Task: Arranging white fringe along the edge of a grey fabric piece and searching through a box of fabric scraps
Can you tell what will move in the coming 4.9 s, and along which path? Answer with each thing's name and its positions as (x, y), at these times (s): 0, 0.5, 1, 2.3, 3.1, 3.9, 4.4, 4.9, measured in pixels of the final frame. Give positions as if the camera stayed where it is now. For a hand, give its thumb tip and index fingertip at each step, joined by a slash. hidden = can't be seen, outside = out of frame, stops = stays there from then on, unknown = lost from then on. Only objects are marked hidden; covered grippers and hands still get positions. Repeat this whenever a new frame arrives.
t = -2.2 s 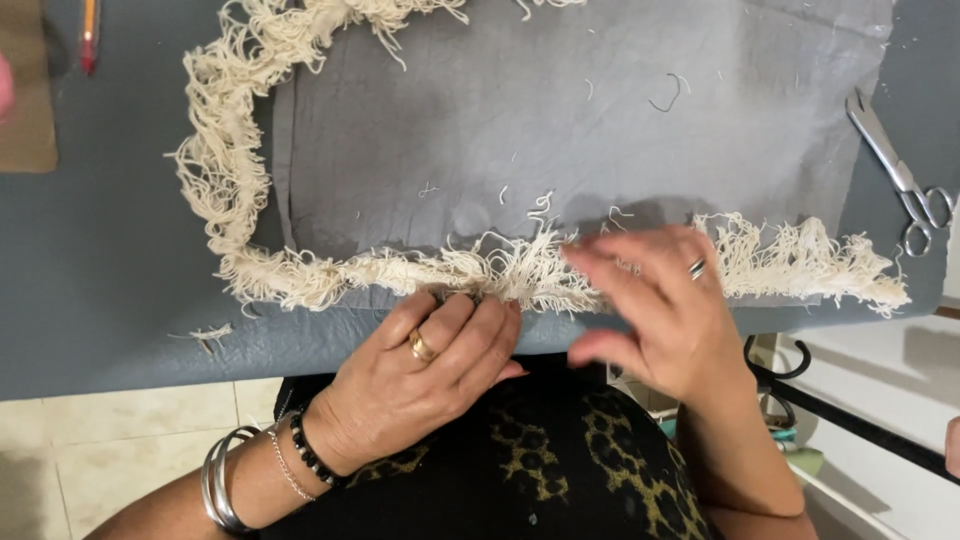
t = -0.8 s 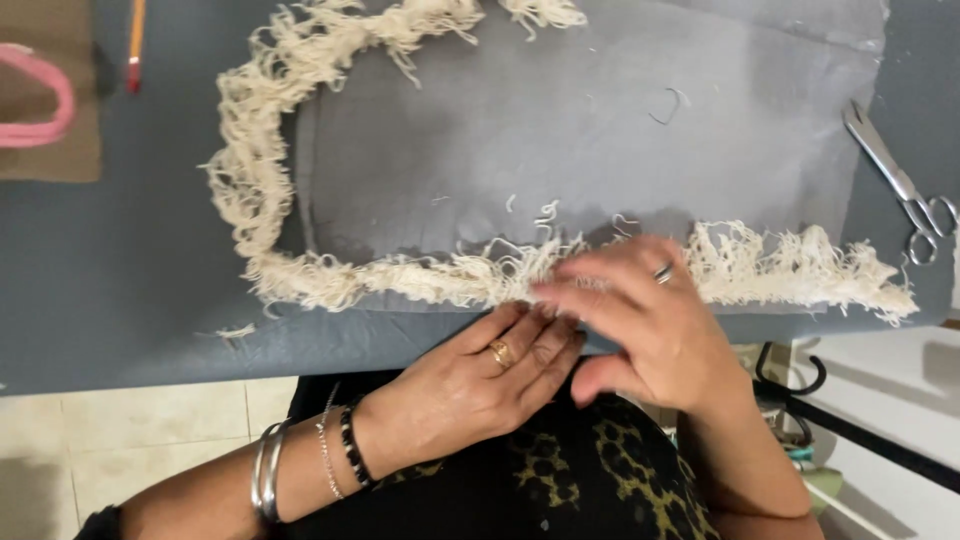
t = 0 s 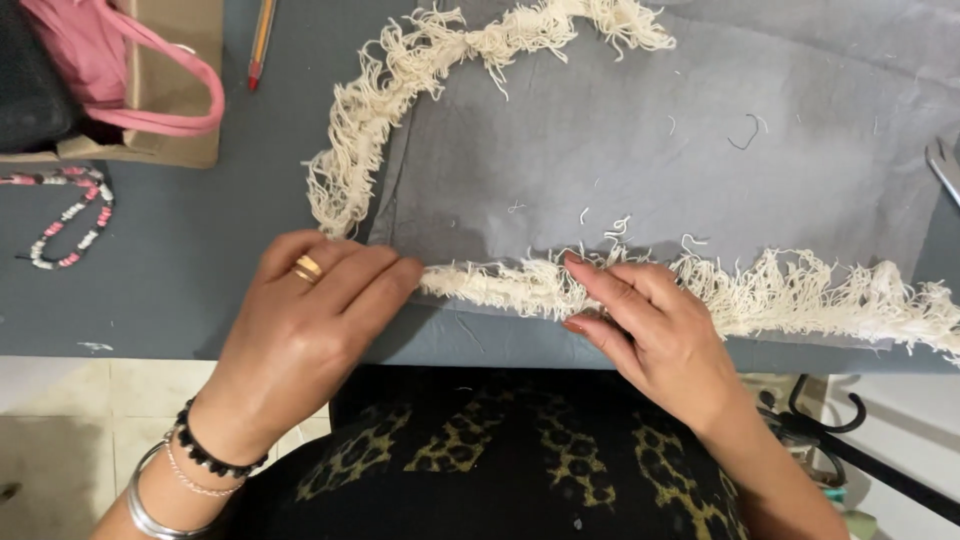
white fringe trim: (458, 282) (462, 280) (466, 295) (443, 243) (457, 268) (410, 228) (415, 213) (415, 213)
black smartphone with beaded strap: (27, 75) (27, 75) (27, 75) (27, 75) (27, 75) outside hidden outside
left hand: (380, 276)/(413, 265) (311, 281)/(355, 278) (137, 241)/(103, 294) outside outside outside unknown
right hand: (573, 328)/(576, 268) (579, 330)/(568, 301) (576, 332)/(565, 302) (577, 300)/(573, 250) (572, 326)/(565, 283) (388, 347)/(340, 299) (507, 241)/(478, 210) (523, 219)/(503, 190)

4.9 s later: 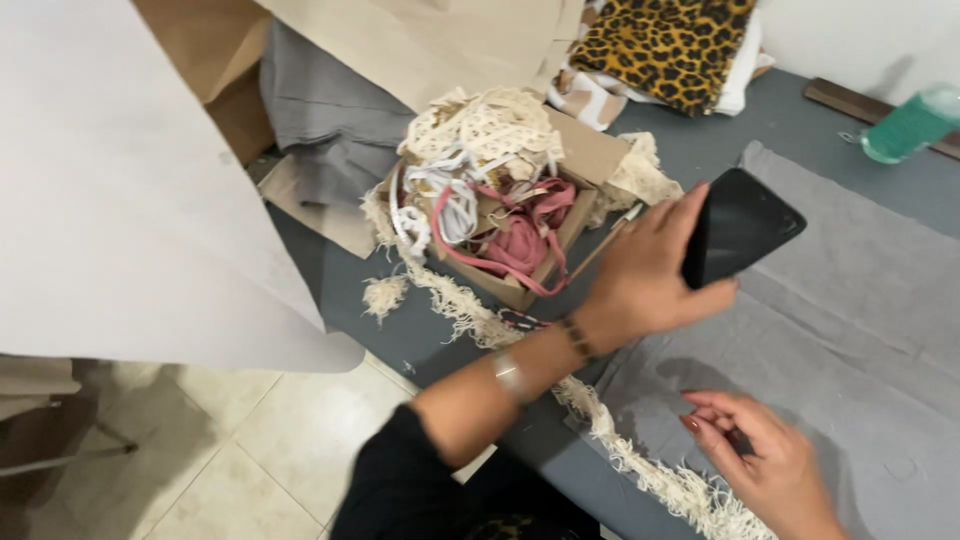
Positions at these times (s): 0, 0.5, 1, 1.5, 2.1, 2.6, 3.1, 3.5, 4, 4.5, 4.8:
black smartphone with beaded strap: (735, 228) (645, 228) (590, 192) stops
bunch of lace, trims and pink yarn: (483, 172) (483, 172) (479, 159) (468, 125) (480, 155) (453, 143) (512, 180) (493, 182) (499, 187) (467, 146) (464, 165)
left hand: (737, 287)/(703, 187) (712, 276)/(683, 200) (489, 266)/(512, 187) (435, 126)/(464, 120) (441, 220)/(481, 175) (484, 256)/(478, 170) (479, 264)/(496, 212) (484, 276)/(506, 250) (481, 257)/(496, 238) (416, 143)/(427, 118) (438, 193)/(463, 145)
right hand: (698, 427)/(688, 402) (698, 427)/(691, 396) (678, 382)/(667, 348) (515, 235)/(501, 216) (520, 270)/(522, 210) (511, 228)/(505, 188) (527, 111)/(529, 91) (486, 132)/(471, 147) (525, 145)/(513, 149) (571, 144)/(532, 160) (519, 252)/(505, 175)

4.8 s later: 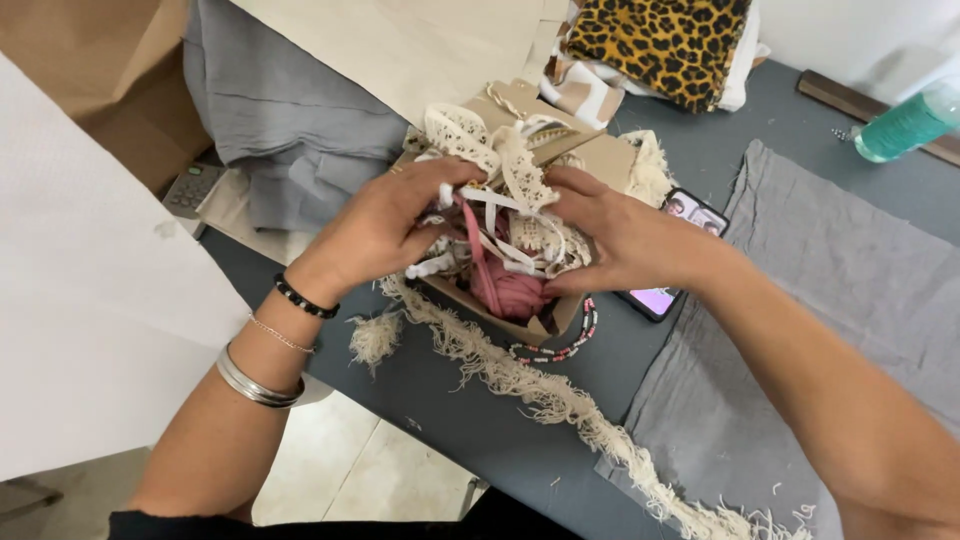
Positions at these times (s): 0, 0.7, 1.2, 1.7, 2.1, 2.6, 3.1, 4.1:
bunch of lace, trims and pink yarn: (498, 210) (497, 173) (451, 167) (462, 154) (420, 152) (418, 147) (414, 147) (408, 151)
left hand: (444, 225)/(477, 169) (527, 249)/(476, 90) (435, 181)/(435, 104) (496, 263)/(474, 121) (446, 209)/(388, 117) (445, 185)/(384, 108) (448, 189)/(375, 103) (442, 187)/(374, 111)
right hand: (550, 297)/(527, 203) (468, 183)/(461, 169) (535, 313)/(545, 273) (473, 225)/(496, 181) (537, 164)/(529, 153) (519, 296)/(498, 286) (575, 232)/(568, 230) (594, 216)/(593, 214)

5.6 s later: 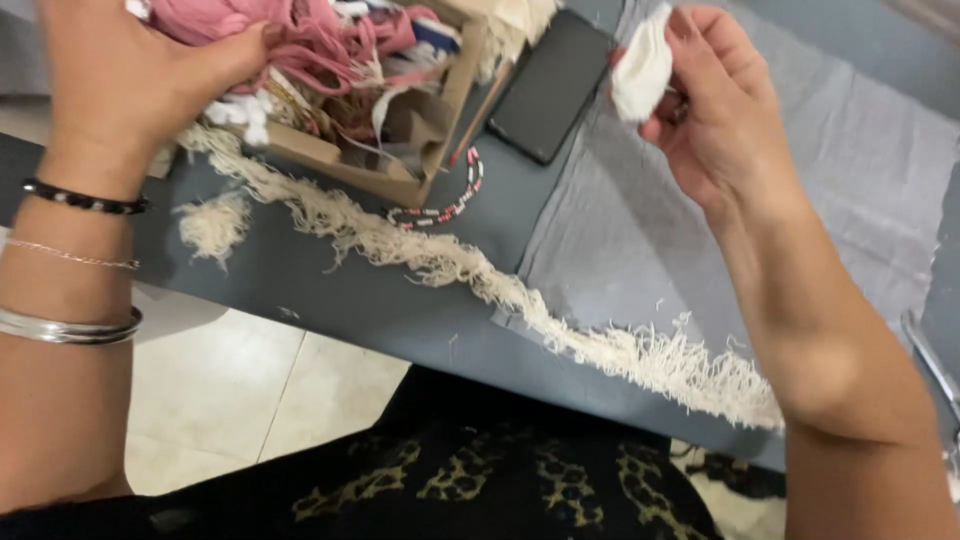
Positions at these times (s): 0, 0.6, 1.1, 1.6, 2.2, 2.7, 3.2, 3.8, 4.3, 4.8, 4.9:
bunch of lace, trims and pink yarn: hidden (270, 13) (302, 0) (328, 10) (340, 0) outside outside outside outside outside outside
small folded white trim bundle: (642, 67) (674, 225) (704, 210) (755, 207) (807, 211) (590, 80) (388, 23) (372, 73) (390, 48) (377, 47) (369, 45)
right hand: (673, 32)/(666, 46) (699, 227)/(708, 211) (726, 213)/(740, 196) (773, 220)/(812, 205) (845, 228)/(871, 220) (618, 86)/(639, 38) outside (354, 72)/(348, 53) (404, 56)/(419, 53) (386, 27)/(375, 40) (379, 42)/(353, 74)

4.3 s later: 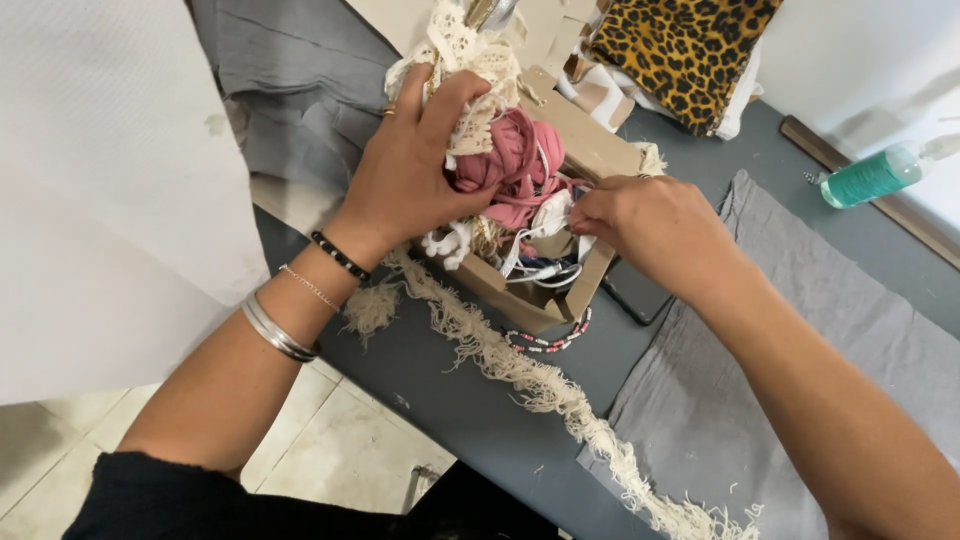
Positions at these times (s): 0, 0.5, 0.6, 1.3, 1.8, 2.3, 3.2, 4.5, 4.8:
bunch of lace, trims and pink yarn: (487, 135) (489, 137) (491, 138) (482, 133) (493, 131) (522, 100) (544, 104) stops
small folded white trim bundle: (552, 214) (549, 214) (548, 213) hidden hidden hidden hidden (624, 207) (624, 207)
left hand: (492, 191)/(483, 92) (489, 196)/(482, 89) (490, 195)/(482, 89) (485, 187)/(471, 87) (480, 209)/(488, 89) (511, 161)/(537, 43) (541, 212)/(537, 51) (526, 138)/(533, 60) (506, 137)/(524, 56)
right hand: (576, 231)/(586, 231) (576, 212)/(565, 219) (571, 223)/(543, 238) (529, 208)/(531, 215) (528, 214)/(525, 203) (518, 257)/(506, 218) (564, 185)/(577, 126) (558, 242)/(514, 235) (542, 240)/(547, 245)

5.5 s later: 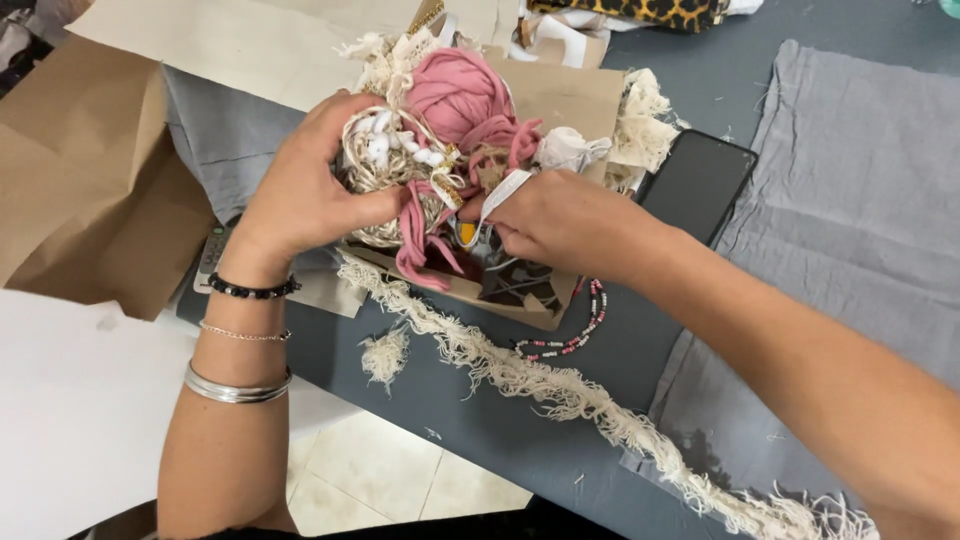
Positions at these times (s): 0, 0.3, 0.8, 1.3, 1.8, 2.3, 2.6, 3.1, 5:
white fringe trim: (612, 420) (612, 420) (612, 420) (612, 420) (612, 420) (612, 420) (612, 420) (732, 497) hidden
bunch of lace, trims and pink yarn: (427, 127) (443, 146) (463, 219) (475, 206) (501, 219) (485, 218) (485, 218) (485, 218) hidden
left hand: (398, 194)/(388, 107) (443, 236)/(415, 152) (500, 335)/(459, 275) (440, 247)/(435, 209) (423, 236)/(432, 243) (398, 250)/(398, 212) (453, 345)/(446, 296) outside/(826, 532) unknown
right hand: (505, 221)/(463, 218) (503, 285)/(487, 271) (461, 232)/(459, 147) (467, 304)/(467, 254) (514, 368)/(483, 328) (616, 400)/(577, 347) (959, 515)/(939, 463) outside unknown

